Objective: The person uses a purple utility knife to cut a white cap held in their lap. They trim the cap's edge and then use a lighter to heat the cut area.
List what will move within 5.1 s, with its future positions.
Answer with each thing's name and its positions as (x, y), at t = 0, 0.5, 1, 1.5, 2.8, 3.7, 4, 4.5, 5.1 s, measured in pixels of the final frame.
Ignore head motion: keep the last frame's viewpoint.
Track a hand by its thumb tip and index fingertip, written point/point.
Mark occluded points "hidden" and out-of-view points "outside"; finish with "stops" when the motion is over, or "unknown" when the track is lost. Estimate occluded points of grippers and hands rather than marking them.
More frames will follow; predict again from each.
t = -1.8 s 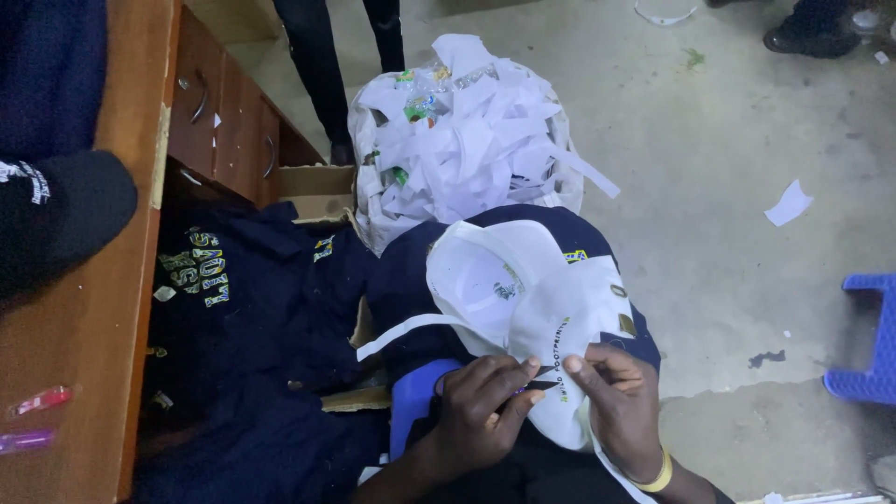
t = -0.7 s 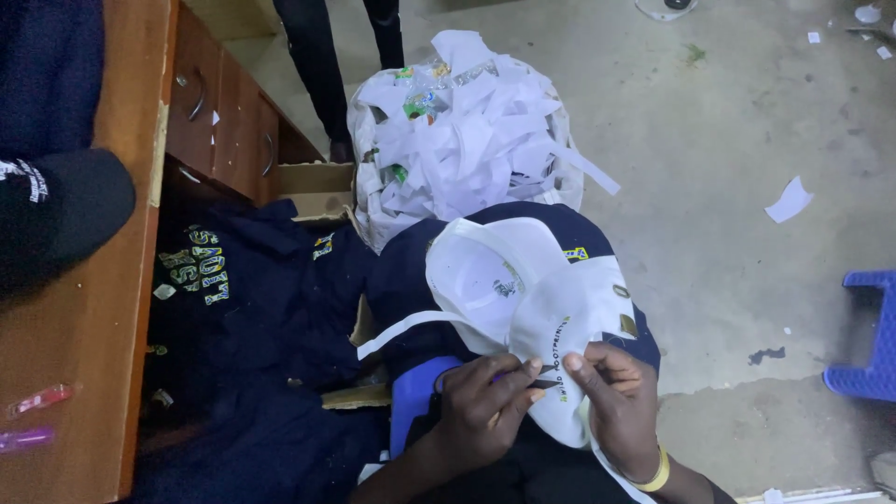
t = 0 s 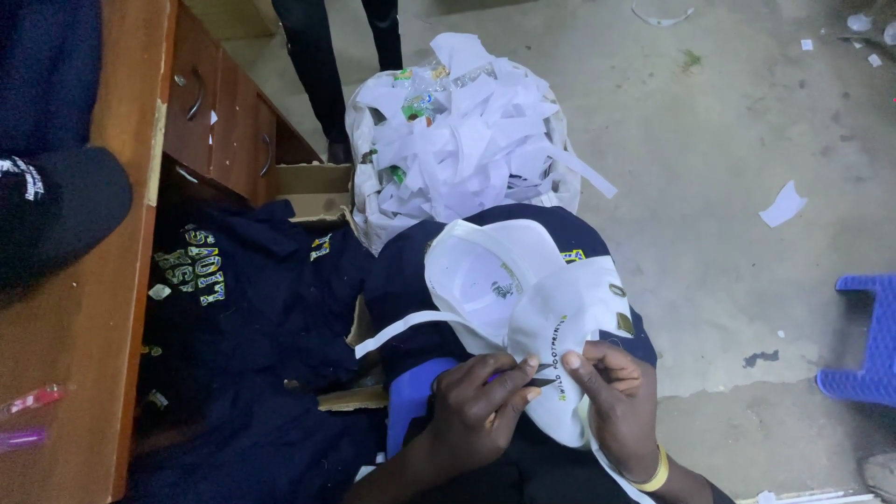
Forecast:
purple thread snips with black blades: (519, 378) (519, 377) (518, 374) (518, 376) (523, 373) (529, 380) stops
left hand: (535, 386)/(534, 360) (532, 372)/(533, 370) (529, 372)/(532, 360) (535, 380)/(529, 359) (539, 376)/(530, 357) (548, 388)/(541, 366) (551, 393)/(548, 371) (552, 393)/(550, 366) (549, 393)/(553, 362)
right hand: (566, 355)/(562, 361) (563, 358)/(557, 366) (562, 357)/(569, 381) (566, 349)/(574, 386) (571, 355)/(563, 384) (589, 355)/(600, 395) (583, 352)/(596, 394) (585, 347)/(605, 391) (584, 345)/(606, 388)

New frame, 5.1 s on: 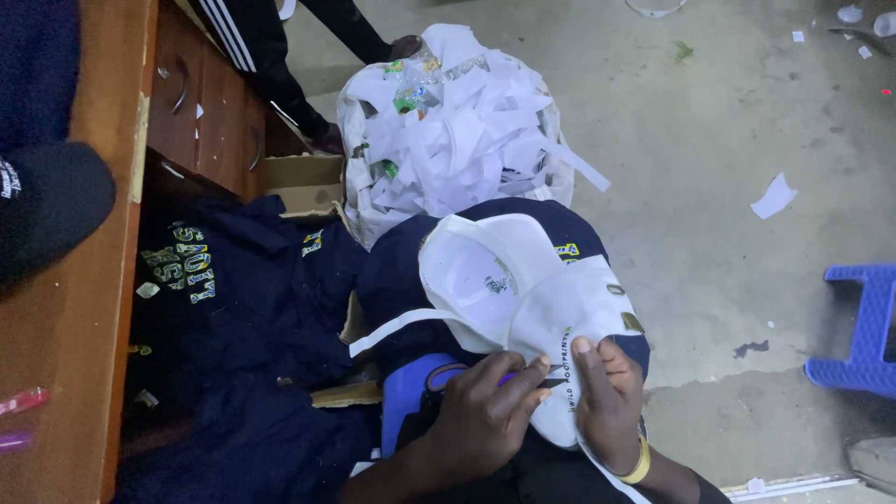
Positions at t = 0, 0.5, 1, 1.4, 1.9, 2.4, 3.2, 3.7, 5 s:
left hand: (544, 391)/(547, 360) (547, 391)/(543, 363) (549, 393)/(552, 358) (547, 391)/(553, 353) (551, 391)/(552, 354) stops
right hand: (579, 341)/(601, 385) (584, 341)/(583, 383) (581, 341)/(584, 381) (585, 342)/(594, 386) (584, 341)/(594, 385) (588, 343)/(592, 383) (593, 340)/(600, 384) (585, 341)/(586, 383) (595, 348)/(590, 386)

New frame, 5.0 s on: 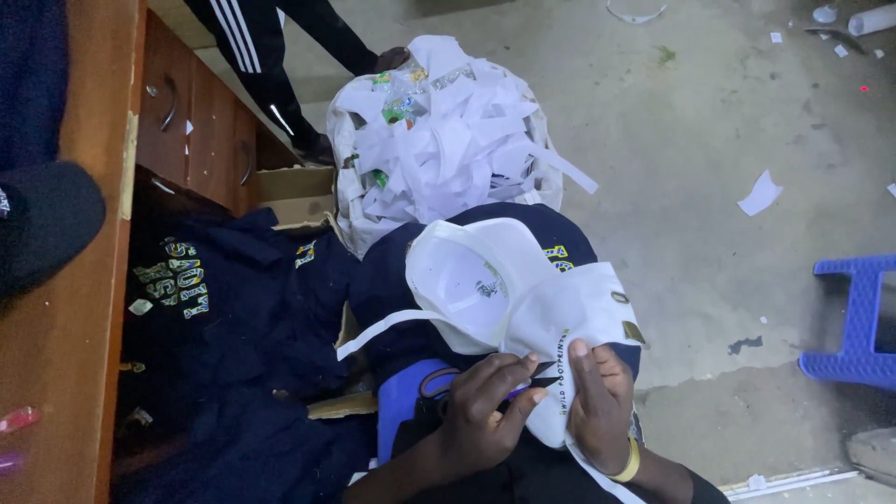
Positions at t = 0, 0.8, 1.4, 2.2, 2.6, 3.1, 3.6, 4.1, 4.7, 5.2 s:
right hand: (579, 345)/(575, 383) (575, 347)/(579, 388) (570, 349)/(574, 387) (570, 351)/(589, 395) stops

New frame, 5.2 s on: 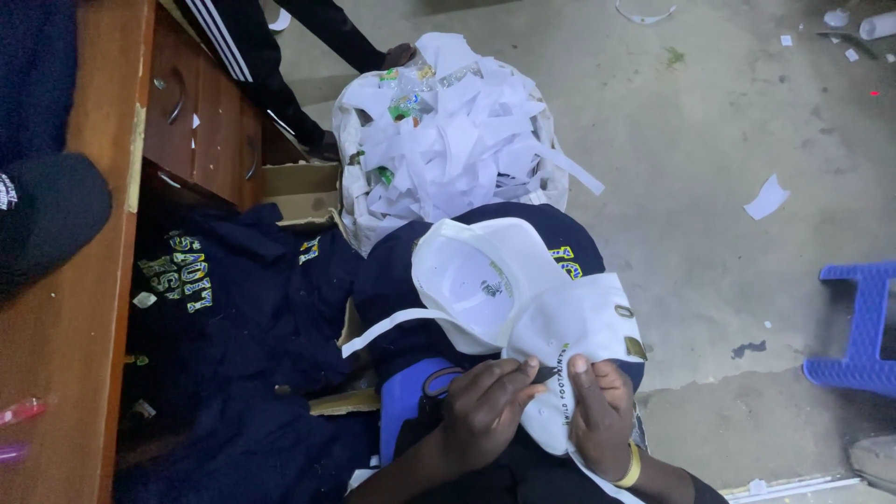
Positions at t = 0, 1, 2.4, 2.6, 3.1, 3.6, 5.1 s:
right hand: (579, 358)/(588, 402) (578, 357)/(584, 402) (569, 362)/(590, 404) (571, 357)/(591, 400) (567, 362)/(591, 403) (569, 366)/(569, 385) (571, 358)/(555, 379)

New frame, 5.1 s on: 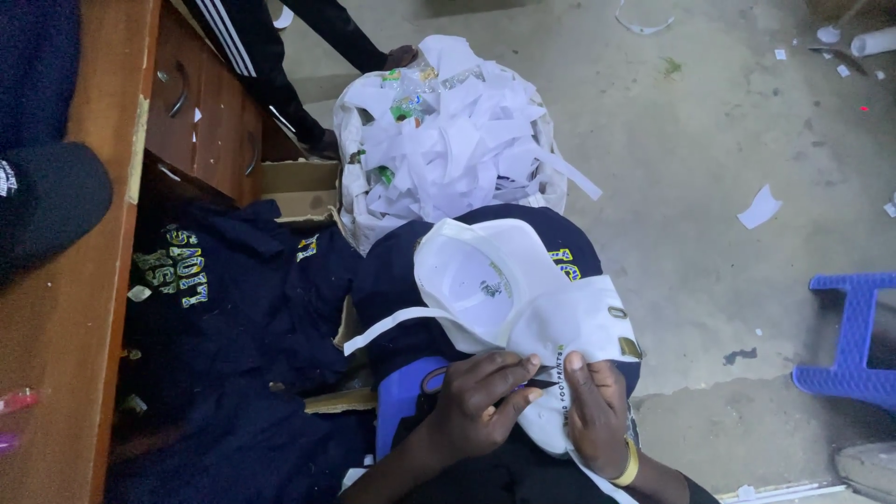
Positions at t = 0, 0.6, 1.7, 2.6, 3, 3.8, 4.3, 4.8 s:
right hand: (573, 356)/(556, 378) (570, 358)/(552, 353) (571, 360)/(553, 331) (570, 356)/(543, 334) (571, 356)/(545, 334) (569, 358)/(543, 346) (571, 356)/(546, 372) (569, 360)/(545, 331)

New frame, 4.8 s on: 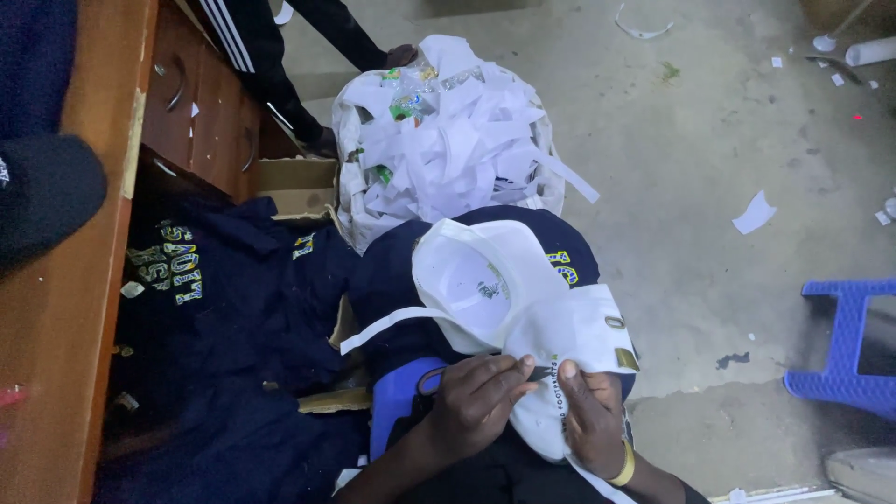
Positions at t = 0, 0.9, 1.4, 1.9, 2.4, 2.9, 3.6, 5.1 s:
right hand: (566, 362)/(542, 333) (560, 363)/(573, 408) (562, 361)/(566, 400) (556, 361)/(575, 410) (564, 376)/(555, 358) (553, 363)/(570, 406) (555, 361)/(565, 402) (555, 362)/(552, 398)

